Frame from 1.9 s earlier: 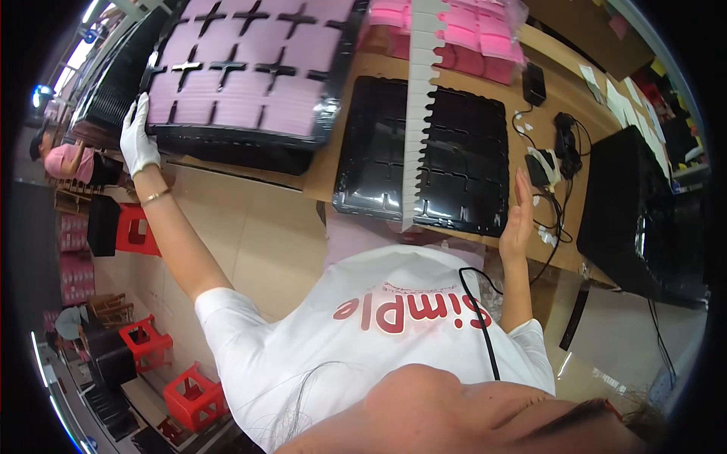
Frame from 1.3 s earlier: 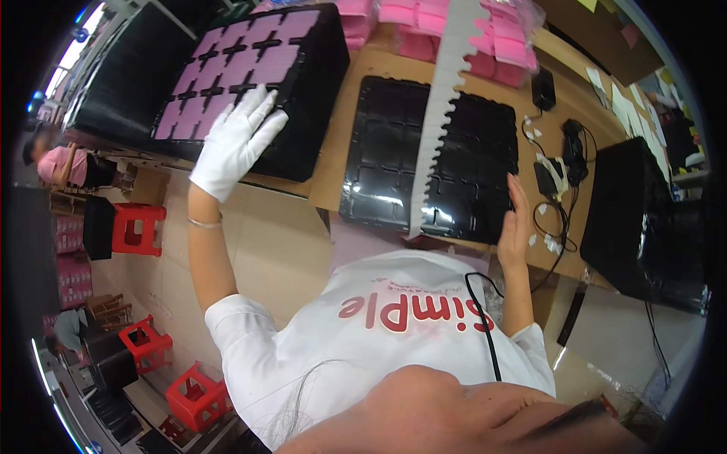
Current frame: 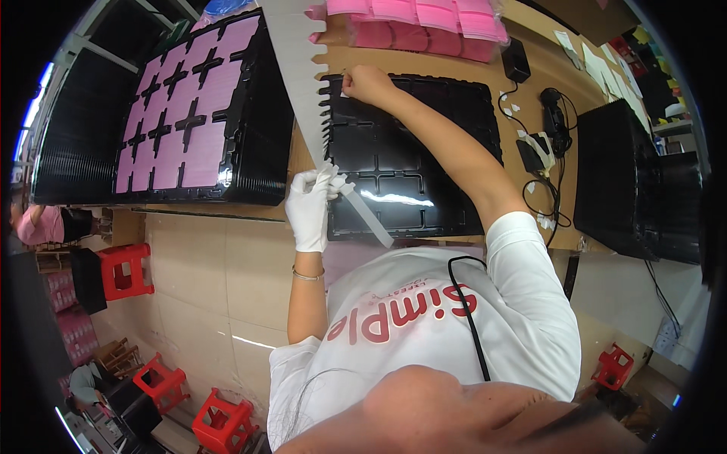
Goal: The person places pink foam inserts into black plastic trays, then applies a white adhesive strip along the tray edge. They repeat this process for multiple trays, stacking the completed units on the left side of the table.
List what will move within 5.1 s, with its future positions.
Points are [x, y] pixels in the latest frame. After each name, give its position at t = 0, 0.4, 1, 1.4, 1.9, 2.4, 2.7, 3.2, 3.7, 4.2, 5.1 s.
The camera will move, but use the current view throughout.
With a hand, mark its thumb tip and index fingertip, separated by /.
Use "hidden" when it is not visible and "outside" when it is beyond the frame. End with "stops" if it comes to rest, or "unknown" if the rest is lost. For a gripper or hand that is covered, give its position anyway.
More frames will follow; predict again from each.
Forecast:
long white adhesive strip: [307, 102] [309, 107] [323, 140] [302, 153] [304, 146] [241, 213] [318, 106] [280, 85] [245, 120] [279, 83] [345, 109]
left hand: [327, 169]/[326, 175] [332, 169]/[330, 172] [332, 186]/[330, 191] [333, 213]/[327, 225] [331, 209]/[328, 218] [356, 196]/[353, 197] [352, 170]/[349, 177] [350, 175]/[344, 178] [352, 176]/[347, 175] [357, 181]/[350, 179] [393, 184]/[386, 190]
right hand: [346, 91]/[348, 87] [348, 97]/[352, 98] [353, 206]/[358, 201] [355, 214]/[359, 207] [359, 202]/[362, 198] [373, 212]/[373, 208] [403, 203]/[405, 200] [470, 94]/[475, 94] [473, 99]/[479, 98] [469, 95]/[475, 95] [435, 184]/[423, 184]

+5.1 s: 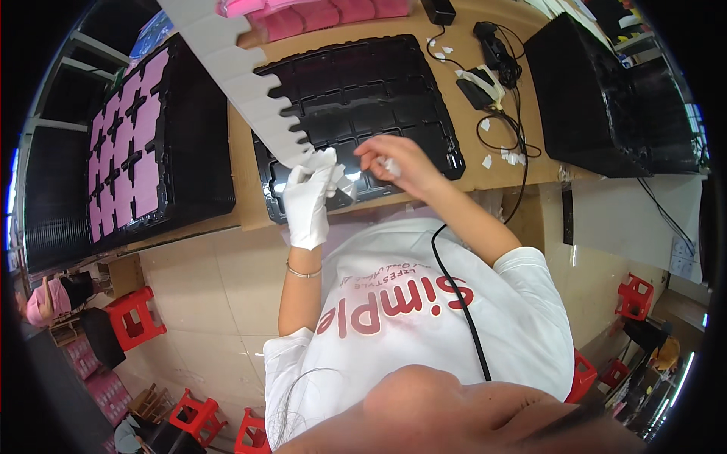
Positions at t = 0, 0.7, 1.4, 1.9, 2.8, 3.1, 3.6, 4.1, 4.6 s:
long white adhesive strip: [252, 102] [309, 91] [268, 101] [174, 122] [185, 69] stops
pink foam insert: hidden hidden hidden hidden outside [314, 10] [335, 87] [349, 120] [351, 118]
left hand: [327, 160]/[324, 167] [359, 161]/[353, 164] [351, 197]/[343, 199] [341, 229]/[332, 222] [240, 158]/[236, 144] [222, 69]/[242, 59] [272, 142]/[273, 155] [281, 175]/[264, 185] [294, 94]/[275, 78]
right hand: [373, 147]/[361, 150] [430, 156]/[436, 153] [519, 185]/[522, 183] [514, 160]/[517, 159] outside [371, 3]/outside [419, 109]/[424, 98] [434, 148]/[447, 126] [391, 68]/[394, 49]

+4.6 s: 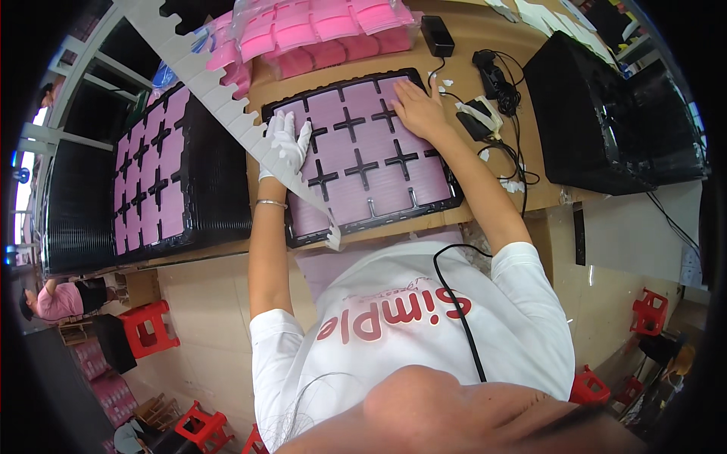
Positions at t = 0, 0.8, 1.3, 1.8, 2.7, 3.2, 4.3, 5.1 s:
black plastic tray: [359, 157] [358, 184] [161, 174] [148, 183] stops
pink foam insert: [359, 153] [360, 174] [156, 173] [147, 181] stops
left hand: [306, 131]/[289, 115] [303, 255]/[303, 256] [96, 248]/[95, 245] [190, 207]/[170, 192] [193, 206]/[182, 201] [171, 76]/[181, 67] [112, 249]/[113, 245] [521, 173]/[514, 98]
right hand: [394, 104]/[398, 85] [457, 205]/[458, 193] [458, 186]/[456, 168] [438, 179]/[438, 159] [415, 198]/[410, 190] [403, 185]/[397, 178] [388, 181]/[383, 179] [416, 257]/[428, 265]

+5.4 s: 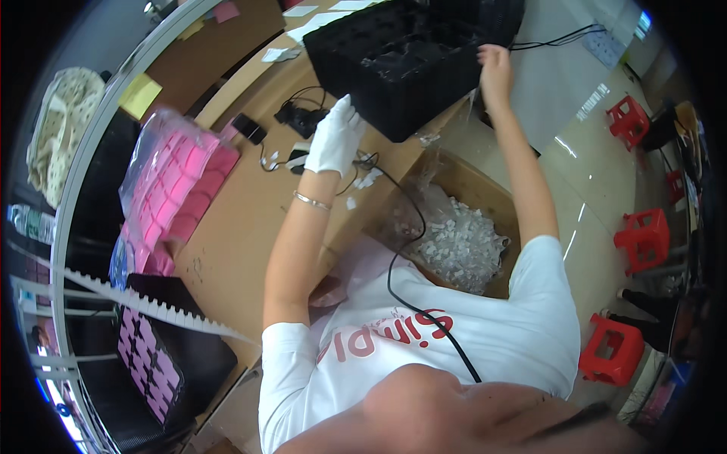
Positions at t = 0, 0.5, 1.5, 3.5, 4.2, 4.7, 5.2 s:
long white adhesive strip: [148, 306] [148, 306] [148, 306] [148, 306] [169, 343] [173, 318] [187, 302]
stack of empty black trays: [398, 62] [397, 63] [394, 91] [243, 238] stops
left hand: [347, 99]/[358, 95] [361, 76]/[368, 94] [310, 109]/[317, 107] [274, 347]/[255, 345] [184, 349]/[192, 314] [212, 331]/[214, 321] [224, 326]/[223, 321]
right hand: [489, 47]/[480, 49] [499, 42]/[485, 57] [506, 92]/[481, 110] [303, 215]/[292, 206] [273, 333]/[267, 330] [271, 327]/[265, 319] [269, 320]/[268, 314]

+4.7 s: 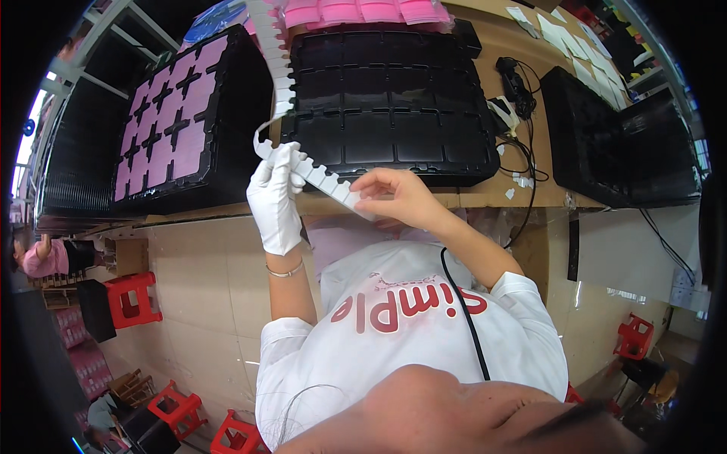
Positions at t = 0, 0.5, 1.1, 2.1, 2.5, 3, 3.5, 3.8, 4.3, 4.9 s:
long white adhesive strip: [282, 102] [322, 103] [280, 90] [293, 76] [277, 90] [279, 96] [278, 100] [278, 100] [280, 102] [290, 98]
left hand: [292, 154]/[300, 146] [309, 161]/[309, 154] [271, 172]/[271, 167] [297, 161]/[296, 157] [280, 158]/[282, 155] [264, 168]/[264, 164] [277, 169]/[278, 165] [280, 170]/[280, 166] [284, 174]/[284, 169] [292, 161]/[292, 156]
right hand: [358, 206]/[357, 193] [363, 198]/[363, 191] [327, 43]/[328, 42] [321, 49]/[325, 49] [337, 161]/[331, 157] [320, 171]/[321, 165] [317, 148]/[324, 140] [318, 148]/[324, 140] [317, 148]/[324, 142] [339, 158]/[329, 161]

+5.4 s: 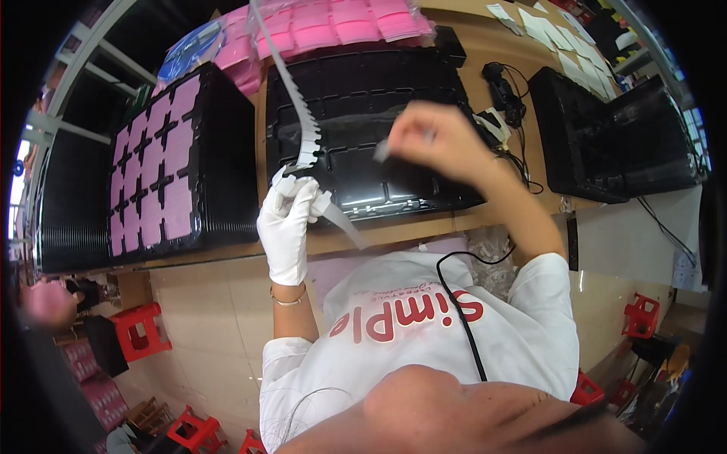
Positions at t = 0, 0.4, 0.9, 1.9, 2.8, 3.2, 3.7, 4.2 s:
long white adhesive strip: [304, 119] [310, 106] [300, 107] [322, 97] [308, 112] [252, 100] stops
pink foam insert: hidden hidden hidden hidden hidden [358, 17] [328, 14] [326, 11]
left hand: [311, 186]/[310, 180] [321, 184]/[319, 179] [322, 184]/[318, 178] [381, 182]/[371, 164] [360, 258]/[360, 247] [262, 177]/[257, 184] [348, 51]/[336, 51] [344, 34]/[338, 38]
right hand: [395, 149]/[396, 144] [427, 65]/[435, 63] [426, 76]/[431, 78] [463, 174]/[466, 171] [534, 232]/[535, 232] [551, 192]/[552, 188] [353, 26]/[350, 18] outside

